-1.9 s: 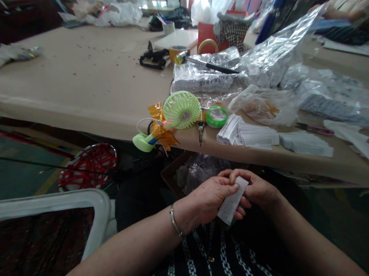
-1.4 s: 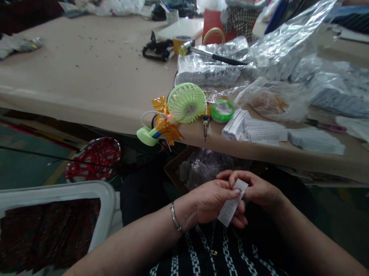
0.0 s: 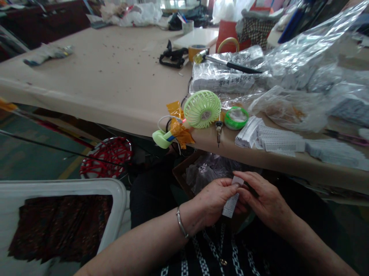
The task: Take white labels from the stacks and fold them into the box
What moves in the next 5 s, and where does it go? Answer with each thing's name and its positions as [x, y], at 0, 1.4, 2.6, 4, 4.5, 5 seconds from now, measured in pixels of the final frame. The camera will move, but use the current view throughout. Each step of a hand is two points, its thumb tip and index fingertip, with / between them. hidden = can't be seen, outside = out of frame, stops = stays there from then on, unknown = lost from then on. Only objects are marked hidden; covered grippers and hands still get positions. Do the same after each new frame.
white printed labels: [232, 199] [217, 157] hidden hidden hidden hidden
white printed labels: hidden hidden hidden [250, 165] [248, 174] [257, 176]
left hand: [248, 186]/[247, 192] [214, 150]/[218, 153] [209, 157]/[214, 158] [260, 153]/[260, 160] [255, 164]/[257, 167] [264, 164]/[269, 169]
right hand: [240, 190]/[233, 174] [219, 152]/[220, 156] [231, 155]/[229, 156] [257, 177]/[251, 175] [275, 159]/[271, 153] [283, 168]/[279, 166]

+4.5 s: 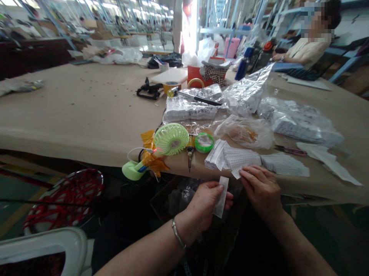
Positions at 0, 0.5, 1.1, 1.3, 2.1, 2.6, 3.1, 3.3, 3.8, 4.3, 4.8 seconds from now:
white printed labels: [221, 197] [229, 198] [226, 202] [227, 205] [218, 203] [216, 205] [221, 218] [216, 223] [215, 235] [213, 237] [211, 238]
left hand: [226, 186]/[228, 189] [232, 185]/[237, 189] [231, 190]/[235, 193] [230, 192]/[233, 195] [225, 193]/[224, 195] [223, 192]/[221, 196] [226, 200]/[231, 208] [227, 213]/[230, 217] [226, 227]/[227, 235] [224, 226]/[225, 233] [222, 223]/[223, 232]
right hand: [242, 178]/[238, 172] [247, 187]/[242, 186] [257, 194]/[264, 176] [274, 185]/[283, 169] [223, 213]/[214, 213] [222, 218]/[213, 214] [224, 197]/[225, 197] [220, 202]/[221, 204] [220, 220]/[211, 202] [221, 216]/[212, 204] [220, 217]/[213, 200]

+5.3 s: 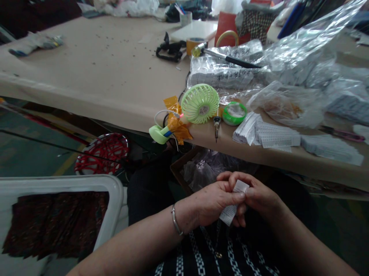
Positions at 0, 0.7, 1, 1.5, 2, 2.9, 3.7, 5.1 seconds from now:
white printed labels: [234, 204] [221, 184] [218, 165] [214, 151] [215, 149] hidden hidden hidden
left hand: [251, 196]/[247, 205] [235, 175]/[231, 186] [224, 167]/[225, 174] [211, 147]/[216, 152] [212, 145]/[216, 150] [202, 153]/[208, 152] [221, 168]/[225, 174] [260, 164]/[264, 168]
right hand: [242, 197]/[234, 189] [227, 170]/[226, 172] [221, 162]/[222, 165] [216, 147]/[216, 151] [217, 145]/[217, 148] [235, 121]/[232, 113] [252, 146]/[247, 143] [260, 175]/[254, 176]

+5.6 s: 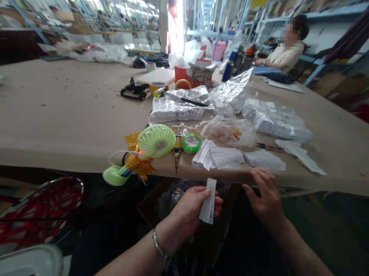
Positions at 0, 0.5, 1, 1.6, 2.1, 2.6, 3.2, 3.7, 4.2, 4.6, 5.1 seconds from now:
white printed labels: [208, 202] [209, 206] [203, 210] [197, 214] [198, 228] [191, 232] [189, 236] [191, 244] [181, 222] [177, 201] [177, 185]
left hand: [214, 190]/[217, 194] [213, 194]/[215, 198] [211, 199]/[210, 201] [203, 200]/[204, 204] [204, 212]/[211, 219] [200, 219]/[202, 225] [197, 221]/[203, 224] [203, 230]/[203, 243] [188, 210]/[190, 220] [182, 200]/[183, 216] [176, 187]/[181, 188]
right hand: [243, 188]/[247, 172] [271, 178]/[268, 175] [210, 216]/[204, 219] [208, 217]/[202, 212] [199, 202]/[202, 205] [195, 209]/[189, 201] [197, 212]/[191, 197] [199, 232]/[193, 224] [191, 206]/[190, 200] [179, 198]/[182, 199] [177, 184]/[181, 185]

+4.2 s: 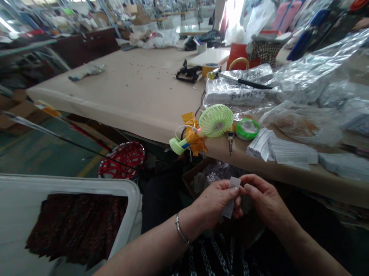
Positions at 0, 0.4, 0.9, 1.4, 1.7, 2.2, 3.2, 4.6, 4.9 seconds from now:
white printed labels: [232, 197] [230, 178] [229, 165] [230, 163] [229, 162] [228, 164] hidden hidden hidden
left hand: [244, 189]/[242, 198] [240, 178]/[237, 193] [228, 165]/[233, 168] [227, 159]/[231, 164] [227, 157]/[230, 163] [226, 159]/[230, 165] [213, 128]/[210, 107] [217, 127]/[219, 107] [218, 126]/[218, 105]
right hand: [242, 187]/[238, 182] [233, 175]/[233, 178] [230, 163]/[232, 166] [231, 159]/[231, 163] [231, 158]/[231, 162] [232, 161]/[230, 163] [234, 182]/[230, 180] [232, 195]/[227, 194] [232, 195]/[228, 193]

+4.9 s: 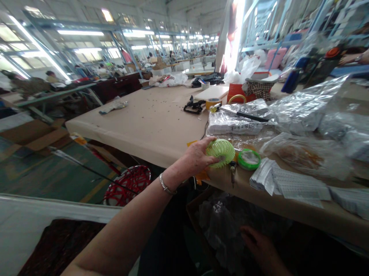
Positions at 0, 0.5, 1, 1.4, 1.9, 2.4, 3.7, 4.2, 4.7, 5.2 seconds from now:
white printed labels: hidden hidden hidden hidden hidden [270, 219] [274, 239] [266, 239] [264, 233] [261, 237]
left hand: [220, 159]/[220, 139] [220, 158]/[219, 138] [196, 179]/[197, 163] [217, 232]/[223, 228] [254, 244]/[257, 255] [275, 210]/[277, 213] [284, 227]/[284, 229] [274, 225]/[273, 227] [278, 224]/[272, 225] [271, 223]/[266, 227]
right hand: [243, 233]/[238, 231] [242, 235]/[237, 233] [258, 176]/[253, 162] [282, 174]/[281, 172] [274, 196]/[269, 192] [290, 232]/[284, 218] [293, 248]/[284, 235] outside [279, 251]/[267, 248] [268, 256]/[259, 253]

